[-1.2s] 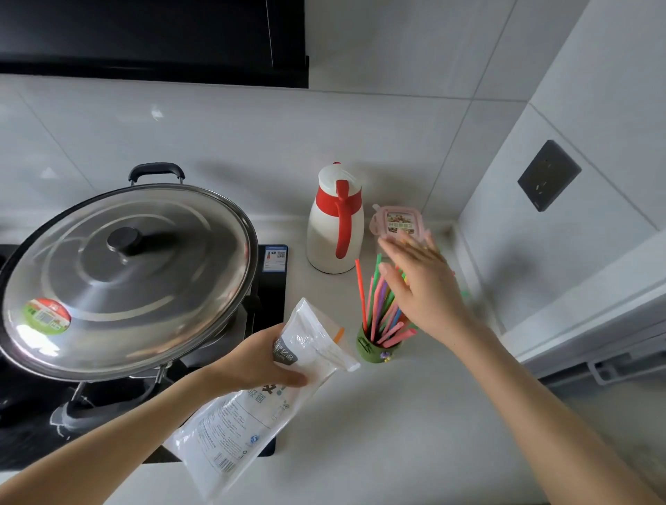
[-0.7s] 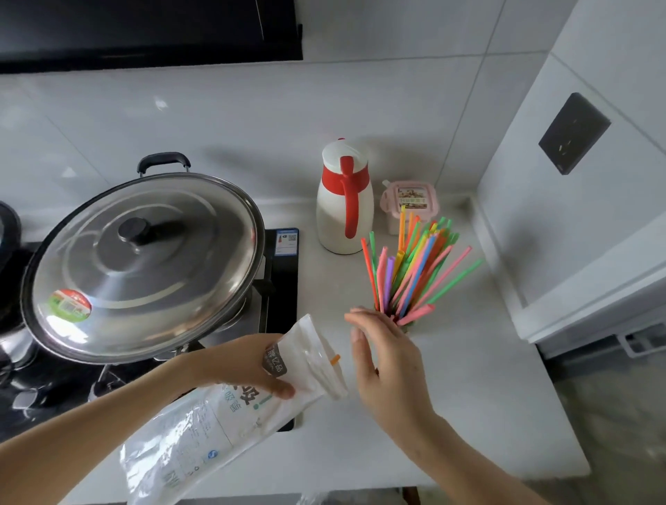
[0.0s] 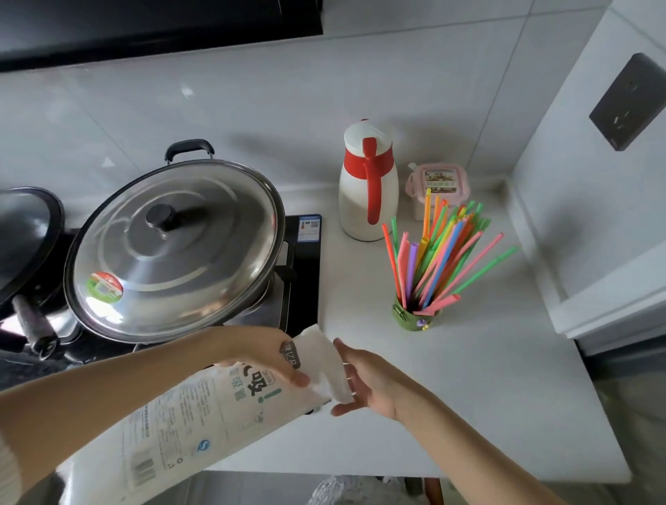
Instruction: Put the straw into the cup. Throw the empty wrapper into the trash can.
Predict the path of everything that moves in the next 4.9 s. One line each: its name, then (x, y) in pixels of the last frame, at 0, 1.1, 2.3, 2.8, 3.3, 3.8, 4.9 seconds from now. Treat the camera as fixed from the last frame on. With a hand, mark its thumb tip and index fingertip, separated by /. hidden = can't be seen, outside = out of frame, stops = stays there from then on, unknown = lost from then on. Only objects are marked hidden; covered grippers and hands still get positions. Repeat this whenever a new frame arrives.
white plastic straw wrapper: (198, 419) (238, 437) (258, 394) (271, 384) (284, 367) (318, 332) (294, 378)
small bunch of orange and yellow straws: hidden (387, 344) (529, 214) (428, 275) hidden hidden hidden
left hand: (309, 385)/(302, 378) (326, 395)/(323, 389) (322, 353)/(314, 340) (328, 341)/(319, 330) (331, 327)/(322, 325) (330, 359)/(332, 319) (334, 367)/(346, 292)
right hand: (331, 340)/(314, 368) (336, 344)/(333, 358) (480, 220)/(448, 239) (423, 225)/(423, 224) (360, 291)/(385, 252) (393, 275)/(390, 280) (421, 271)/(410, 275)

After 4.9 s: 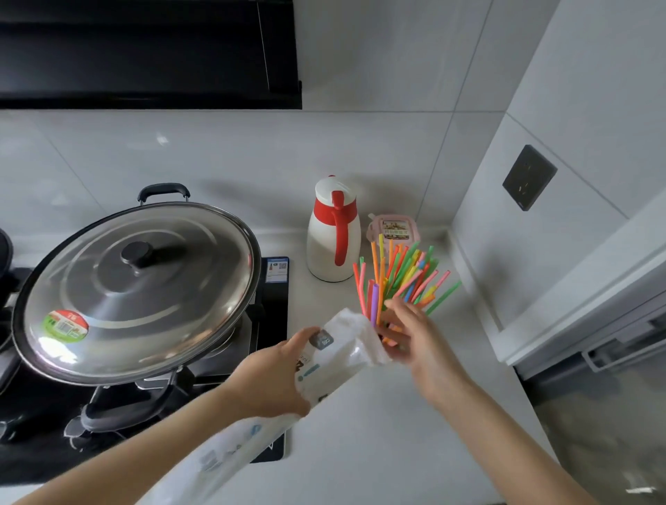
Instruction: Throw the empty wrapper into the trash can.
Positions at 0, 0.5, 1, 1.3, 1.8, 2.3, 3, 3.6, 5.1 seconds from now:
white plastic straw wrapper: (273, 411) (183, 332) (252, 339) (310, 418) outside outside outside outside outside
left hand: (312, 397)/(322, 324) (255, 393)/(291, 348) (285, 364)/(337, 338) (320, 419)/(361, 394) outside outside outside outside outside
right hand: (388, 302)/(379, 306) (324, 366)/(295, 383) (342, 380)/(347, 384) (410, 448)/(407, 447) outside outside outside outside outside

